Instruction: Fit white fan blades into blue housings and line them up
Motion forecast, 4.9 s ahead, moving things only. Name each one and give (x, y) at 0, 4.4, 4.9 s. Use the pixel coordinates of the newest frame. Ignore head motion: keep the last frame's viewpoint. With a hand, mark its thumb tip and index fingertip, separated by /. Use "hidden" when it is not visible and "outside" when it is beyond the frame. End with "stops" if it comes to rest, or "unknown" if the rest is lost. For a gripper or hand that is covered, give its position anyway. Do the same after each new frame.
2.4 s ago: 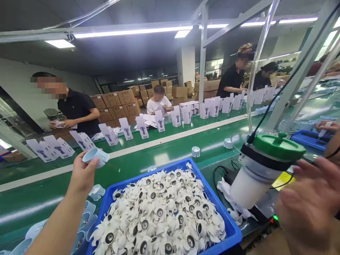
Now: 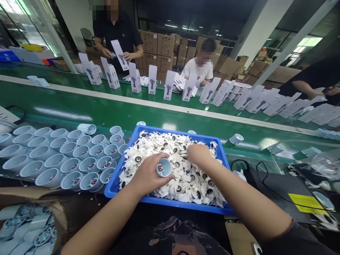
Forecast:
white dispenser bottle with green cap: (328, 177) (328, 172) (309, 194)
light blue fan housing: hidden (204, 200) (151, 167)
left hand: (172, 174)/(169, 158) (214, 227)/(215, 181) (164, 175)/(158, 158)

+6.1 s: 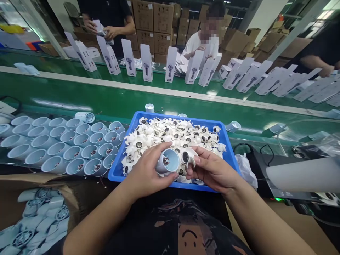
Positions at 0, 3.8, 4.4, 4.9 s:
white dispenser bottle with green cap: (313, 175) outside outside outside
light blue fan housing: hidden (173, 171) (230, 189) (213, 181)
left hand: (174, 172)/(172, 145) (180, 178)/(178, 150) (248, 203)/(237, 183) (218, 197)/(219, 165)
right hand: (191, 156)/(186, 155) outside unknown

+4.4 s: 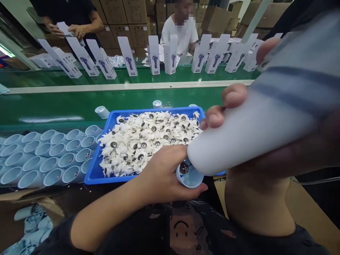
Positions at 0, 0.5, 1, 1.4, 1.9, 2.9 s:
white dispenser bottle with green cap: (276, 110) (274, 114) (308, 127) stops
light blue fan housing: (190, 174) (182, 168) (112, 152) (112, 152) (121, 157) (132, 170)
left hand: (205, 184)/(196, 166) (187, 183)/(187, 151) (128, 152)/(116, 140) (124, 154)/(117, 142) (131, 162)/(122, 145) (136, 167)/(135, 155)

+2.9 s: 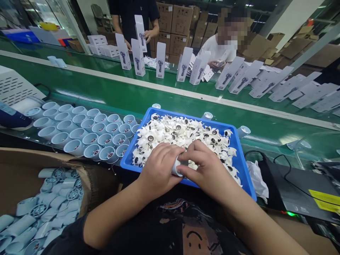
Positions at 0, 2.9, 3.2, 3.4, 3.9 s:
light blue fan housing: hidden hidden (132, 87) (156, 121) (238, 181)

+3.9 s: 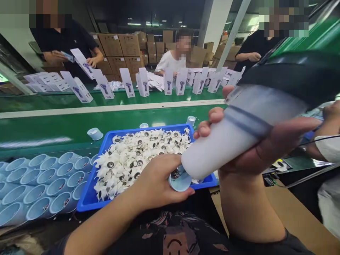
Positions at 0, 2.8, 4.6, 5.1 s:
white dispenser bottle with green cap: (252, 117) (311, 131) stops
right hand: (322, 79)/(224, 86) (177, 159)/(178, 155) unknown

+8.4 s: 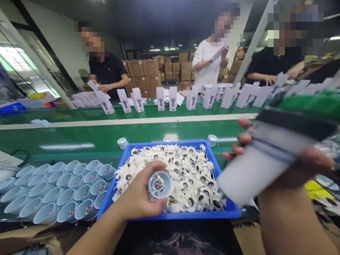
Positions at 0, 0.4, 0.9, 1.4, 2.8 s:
white dispenser bottle with green cap: (274, 147) (254, 139) (261, 142) (267, 170) hidden
light blue fan housing: (160, 185) (193, 196) (189, 190) (134, 174) (143, 176)
left hand: (165, 198)/(165, 168) (209, 209)/(197, 192) (195, 204)/(192, 173) (146, 175)/(138, 162) (148, 186)/(143, 169)
right hand: (278, 173)/(242, 134) (272, 127)/(226, 118) (286, 124)/(250, 120) unknown

